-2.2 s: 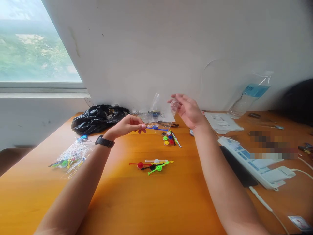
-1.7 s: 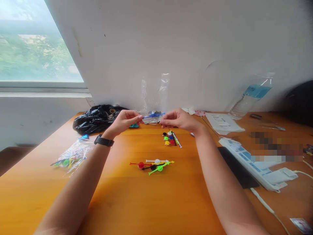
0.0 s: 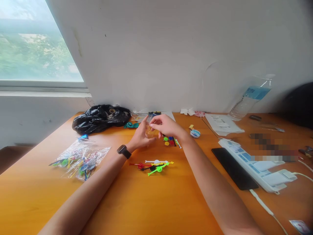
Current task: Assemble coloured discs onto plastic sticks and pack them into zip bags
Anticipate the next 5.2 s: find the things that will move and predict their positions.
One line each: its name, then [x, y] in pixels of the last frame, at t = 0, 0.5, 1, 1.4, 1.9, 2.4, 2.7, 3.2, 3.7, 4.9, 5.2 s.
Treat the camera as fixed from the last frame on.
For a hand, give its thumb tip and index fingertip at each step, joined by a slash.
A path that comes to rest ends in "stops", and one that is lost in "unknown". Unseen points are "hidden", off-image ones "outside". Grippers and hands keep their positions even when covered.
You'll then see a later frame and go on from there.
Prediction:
clear zip bag: [151, 128] [147, 129] [148, 128] [148, 129] [148, 129] [148, 132] [148, 132] [149, 129] [150, 133] stops
blue stick with disc: hidden hidden hidden hidden hidden hidden hidden [145, 138] [149, 146] [148, 147] [149, 149]
white stick with disc: [156, 162] [156, 162] [155, 157] [161, 120] [160, 118] [150, 131] [149, 132] [148, 132] [151, 142] [151, 146] [151, 148]
left hand: [157, 138]/[149, 115] [151, 136]/[147, 119] [150, 135]/[148, 121] [152, 137]/[151, 122] [151, 138]/[151, 122] [151, 140]/[153, 124] [152, 137]/[153, 124] [140, 121]/[145, 121] [138, 120]/[150, 126] [154, 144]/[156, 137] [154, 145]/[155, 140]
right hand: [149, 126]/[151, 128] [153, 150]/[154, 150] [153, 155]/[154, 153] [164, 118]/[166, 116] [163, 116]/[162, 117] [154, 128]/[150, 131] [150, 124]/[151, 131] [154, 122]/[153, 125] [158, 124]/[157, 126] [155, 131]/[155, 130] [153, 124]/[153, 125]

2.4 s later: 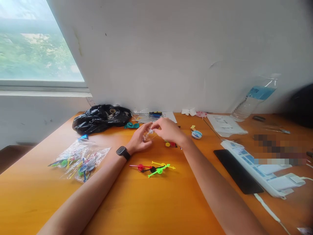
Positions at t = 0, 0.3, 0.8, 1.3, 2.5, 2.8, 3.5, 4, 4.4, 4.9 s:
clear zip bag: [149, 133] [149, 132] [149, 129] [151, 134] [150, 135] [151, 136] [152, 137] [153, 137] [155, 136] [152, 135]
blue stick with disc: hidden hidden [146, 139] [149, 147] [148, 148] [149, 150] [149, 152] [148, 152] [149, 151] [149, 147]
white stick with disc: [151, 131] [149, 132] [148, 133] [152, 143] [152, 147] [152, 149] [152, 150] [152, 150] [152, 149] [152, 145]
left hand: [152, 140]/[154, 125] [152, 138]/[153, 125] [140, 121]/[146, 121] [138, 120]/[150, 127] [155, 145]/[157, 138] [155, 146]/[156, 140] [154, 149]/[157, 143] [154, 150]/[158, 144] [155, 148]/[157, 142] [156, 143]/[157, 138]
right hand: [155, 129]/[151, 131] [151, 125]/[151, 131] [154, 122]/[154, 125] [159, 125]/[157, 127] [155, 131]/[155, 131] [154, 125]/[153, 125] [156, 123]/[150, 120] [153, 122]/[149, 120] [159, 120]/[159, 118] [153, 136]/[154, 139]

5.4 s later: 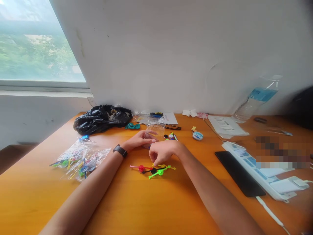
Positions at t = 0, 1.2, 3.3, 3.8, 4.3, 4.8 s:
clear zip bag: [155, 134] [153, 137] [157, 133] [156, 138] [155, 144] [153, 145]
blue stick with disc: hidden [151, 150] hidden [149, 151] [148, 154] [147, 156]
white stick with disc: hidden [153, 147] hidden [152, 151] [152, 154] [150, 154]
yellow stick with disc: [163, 166] [161, 122] hidden [154, 147] [154, 152] [153, 154]
red stick with disc: [141, 168] [141, 168] [132, 157] [164, 123] [162, 135] [153, 140]
left hand: [157, 142]/[158, 135] [150, 125]/[159, 137] [155, 145]/[156, 141] [157, 149]/[158, 144] [157, 148]/[160, 144] [157, 143]/[157, 143]
right hand: [157, 169]/[158, 165] [163, 115]/[163, 118] [135, 163]/[136, 163] [164, 118]/[164, 120] [163, 127]/[155, 124] [158, 133]/[159, 129]

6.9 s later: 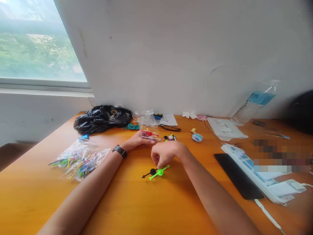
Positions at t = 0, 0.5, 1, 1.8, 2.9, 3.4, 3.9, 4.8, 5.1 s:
clear zip bag: [148, 127] [150, 129] [158, 130] [156, 135] [155, 139] [154, 136] [154, 140] [156, 141] [156, 145]
red stick with disc: [149, 133] [151, 135] [152, 136] [153, 140] [151, 140] [150, 138] [152, 140] [151, 141] [153, 143]
black stick with disc: [153, 172] [153, 171] [145, 159] [165, 126] [156, 139] [157, 138] [157, 141] [156, 141] hidden
green stick with disc: [160, 172] [160, 172] [160, 172] [160, 172] [160, 172] [161, 175] [153, 127] [161, 144] [160, 146]
left hand: [156, 143]/[158, 138] [156, 145]/[158, 140] [154, 146]/[153, 142] [156, 147]/[153, 143] [156, 147]/[154, 144] [158, 143]/[156, 142] stops
right hand: [162, 170]/[161, 167] [156, 174]/[157, 167] [146, 161]/[144, 162] [164, 125]/[165, 129] [158, 133]/[159, 137] [162, 178]/[164, 170] [155, 125]/[154, 124] [158, 134]/[163, 137] [158, 138]/[160, 142]

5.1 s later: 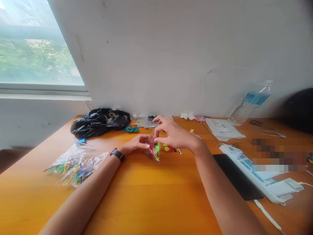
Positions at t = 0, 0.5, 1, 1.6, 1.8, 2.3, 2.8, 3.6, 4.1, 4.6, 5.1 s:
clear zip bag: [154, 148] [152, 148] [152, 167] [153, 176] [153, 175] [154, 179] [155, 187] [157, 191] [154, 178] [154, 173] [154, 179]
blue stick with disc: hidden [151, 156] [151, 183] [151, 192] [151, 192] [154, 195] [153, 203] [156, 211] [152, 195] [153, 188] [152, 194]
white stick with disc: hidden hidden [151, 178] [151, 185] [152, 185] [154, 188] [154, 196] [157, 200] [153, 187] [153, 181] [153, 187]
red stick with disc: [151, 145] [149, 150] [149, 172] [148, 179] [149, 179] [151, 181] [150, 188] [153, 192] [150, 180] [150, 175] [150, 180]
black stick with disc: hidden hidden hidden [154, 176] [154, 176] [156, 179] [157, 183] [159, 188] hidden hidden hidden
green stick with disc: [157, 149] [158, 152] [160, 172] [159, 177] [159, 177] [161, 178] [162, 186] [165, 191] [160, 178] [160, 173] [160, 179]
left hand: [152, 147]/[155, 145] [157, 144]/[152, 144] [153, 153]/[153, 161] [148, 151]/[148, 149] [147, 152]/[148, 152] [149, 154]/[149, 157] [156, 159]/[153, 153] [156, 160]/[152, 165] [151, 152]/[149, 157] [147, 153]/[148, 153] [153, 156]/[151, 155]
right hand: [156, 141]/[157, 144] [161, 139]/[161, 124] [161, 151]/[162, 155] [162, 153]/[161, 150] [163, 152]/[162, 152] [168, 148]/[164, 148] [154, 160]/[155, 162] [156, 162]/[156, 160] [161, 154]/[161, 152] [165, 152]/[162, 151] [157, 157]/[156, 154]

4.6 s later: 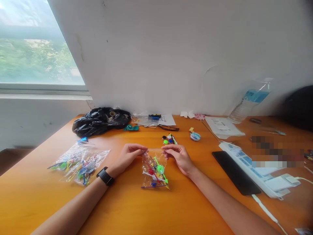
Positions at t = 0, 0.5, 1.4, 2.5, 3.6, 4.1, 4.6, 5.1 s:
clear zip bag: [155, 170] [154, 175] [154, 173] [152, 182] [151, 169] [107, 144] stops
blue stick with disc: [154, 185] [153, 190] [152, 187] [150, 192] hidden hidden hidden hidden
white stick with disc: [154, 178] [154, 183] [153, 180] [152, 185] hidden hidden hidden hidden
green stick with disc: [160, 170] [161, 176] [160, 172] [160, 179] [150, 170] [128, 155] [110, 143] [110, 143]
left hand: [148, 150]/[149, 151] [153, 154]/[151, 153] [152, 152]/[149, 158] [156, 160]/[155, 162] [161, 173]/[160, 153] [120, 144]/[121, 139] [142, 152]/[144, 140] [137, 149]/[133, 144]
right hand: [165, 150]/[162, 149] [158, 155]/[157, 152] [161, 153]/[160, 153] [154, 161]/[154, 165] [156, 153]/[156, 156] [155, 161]/[153, 160] [159, 159]/[157, 161] [177, 142]/[178, 144]

